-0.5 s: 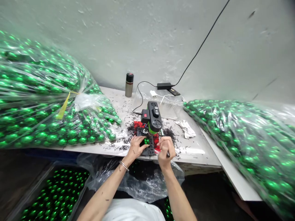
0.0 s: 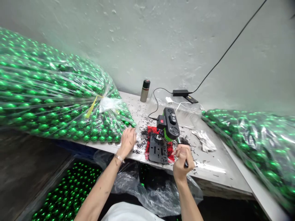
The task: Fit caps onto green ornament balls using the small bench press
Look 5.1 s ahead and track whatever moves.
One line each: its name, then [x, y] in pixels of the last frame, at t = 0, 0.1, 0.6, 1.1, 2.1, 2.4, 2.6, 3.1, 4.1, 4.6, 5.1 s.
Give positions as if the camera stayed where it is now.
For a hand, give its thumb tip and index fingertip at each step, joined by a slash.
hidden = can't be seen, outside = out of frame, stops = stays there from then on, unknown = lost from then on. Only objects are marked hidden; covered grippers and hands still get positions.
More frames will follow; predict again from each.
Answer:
press lever with black grip: [186, 163] [186, 164] [184, 164] [183, 165] [177, 167] [176, 167] [173, 166] [187, 163] [183, 164] [185, 165] [190, 159]
green ornament ball: hidden hidden [136, 130] [156, 146] [159, 149] [159, 148] [159, 148] [155, 163] hidden hidden hidden
green ornament ball: hidden hidden hidden hidden hidden hidden hidden hidden [129, 122] [144, 137] [153, 140]
left hand: [135, 133]/[137, 130] [133, 128]/[135, 126] [138, 129]/[137, 124] [158, 149]/[158, 143] [161, 152]/[160, 145] [161, 151]/[160, 145] [161, 150]/[160, 145] [156, 165]/[153, 149] [133, 123]/[132, 120] [147, 138]/[145, 132] [154, 138]/[152, 136]
right hand: [182, 150]/[176, 153] [182, 150]/[176, 153] [182, 152]/[174, 157] [179, 152]/[174, 158] [176, 159]/[170, 162] [176, 159]/[170, 161] [173, 158]/[168, 161] [182, 148]/[176, 155] [180, 152]/[174, 158] [181, 151]/[175, 158] [186, 145]/[180, 155]

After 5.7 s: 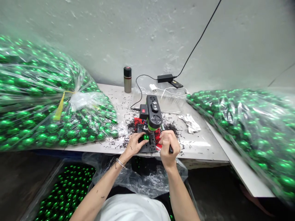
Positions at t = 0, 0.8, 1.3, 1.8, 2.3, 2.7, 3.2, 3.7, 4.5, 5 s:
press lever with black grip: [170, 149] [165, 154] [163, 155] [160, 154] [172, 146] [169, 150] [168, 151] stops
green ornament ball: [146, 137] [147, 138] [147, 139] [148, 138] [146, 147] hidden hidden hidden hidden hidden
green ornament ball: hidden hidden hidden hidden hidden hidden hidden [117, 116] [139, 134] [143, 134]
left hand: [147, 140]/[146, 134] [149, 141]/[148, 135] [148, 141]/[147, 136] [148, 141]/[147, 135] [148, 151]/[147, 143] [128, 139]/[131, 136] [116, 118]/[119, 118] [118, 118]/[119, 115] [142, 136]/[140, 131] [145, 136]/[144, 131]
right hand: [165, 136]/[160, 145] [161, 143]/[157, 149] [161, 147]/[156, 150] [159, 147]/[154, 150] [166, 134]/[162, 143] [164, 138]/[159, 146] [164, 139]/[159, 146] stops

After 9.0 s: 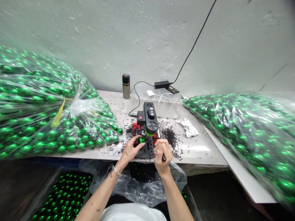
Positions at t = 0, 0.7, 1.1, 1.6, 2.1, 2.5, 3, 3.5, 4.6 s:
green ornament ball: [142, 140] [141, 139] [142, 139] [142, 139] [134, 143] [133, 146] [129, 147] [134, 144] [141, 143]
left hand: [144, 143]/[142, 137] [143, 142]/[142, 136] [144, 142]/[143, 136] [144, 142]/[143, 136] [133, 142]/[137, 137] [131, 146]/[135, 139] [128, 145]/[128, 142] [132, 143]/[133, 141] [143, 146]/[141, 141]

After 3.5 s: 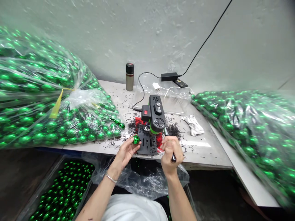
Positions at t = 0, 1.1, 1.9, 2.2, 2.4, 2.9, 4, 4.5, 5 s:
press lever with black grip: [173, 157] [172, 157] [169, 159] [165, 160] [165, 160] [176, 156] [172, 158] [173, 157] [176, 154]
green ornament ball: [136, 140] [144, 139] [148, 139] [149, 140] [149, 140] [147, 140] hidden hidden hidden
green ornament ball: [122, 126] [122, 126] [122, 126] [122, 126] [122, 126] [122, 126] [124, 125] [137, 136] [143, 137]
left hand: [134, 138]/[135, 136] [145, 142]/[144, 137] [151, 142]/[149, 136] [151, 143]/[149, 136] [150, 143]/[150, 136] [150, 144]/[148, 136] [128, 128]/[127, 124] [140, 138]/[138, 133] [146, 140]/[143, 135]
right hand: [168, 143]/[162, 151] [167, 143]/[161, 152] [165, 146]/[160, 152] [163, 149]/[158, 154] [164, 151]/[158, 155] [169, 142]/[165, 150] [168, 143]/[163, 152] [168, 142]/[163, 151] [170, 139]/[164, 149]

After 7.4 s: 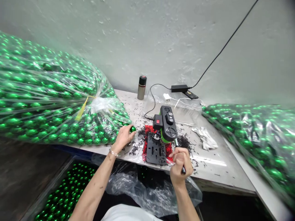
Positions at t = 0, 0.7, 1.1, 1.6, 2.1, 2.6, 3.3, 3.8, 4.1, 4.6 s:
press lever with black grip: [183, 169] [189, 165] [189, 164] [185, 169] [175, 171] [184, 168] stops
green ornament ball: [132, 129] [153, 144] [157, 148] [159, 148] [159, 148] [158, 149] [146, 183] hidden hidden hidden
left hand: [137, 132]/[135, 130] [156, 148]/[153, 142] [156, 152]/[156, 145] [158, 152]/[157, 145] [158, 152]/[157, 145] [159, 151]/[158, 144] [126, 122]/[127, 117] [126, 115]/[123, 112] [129, 125]/[129, 123] [136, 137]/[135, 134]
right hand: [179, 155]/[173, 163] [183, 149]/[177, 158] [183, 148]/[178, 159] [180, 154]/[174, 162] [175, 162]/[167, 165] [182, 155]/[174, 161] [180, 152]/[174, 161] [180, 154]/[173, 160] stops

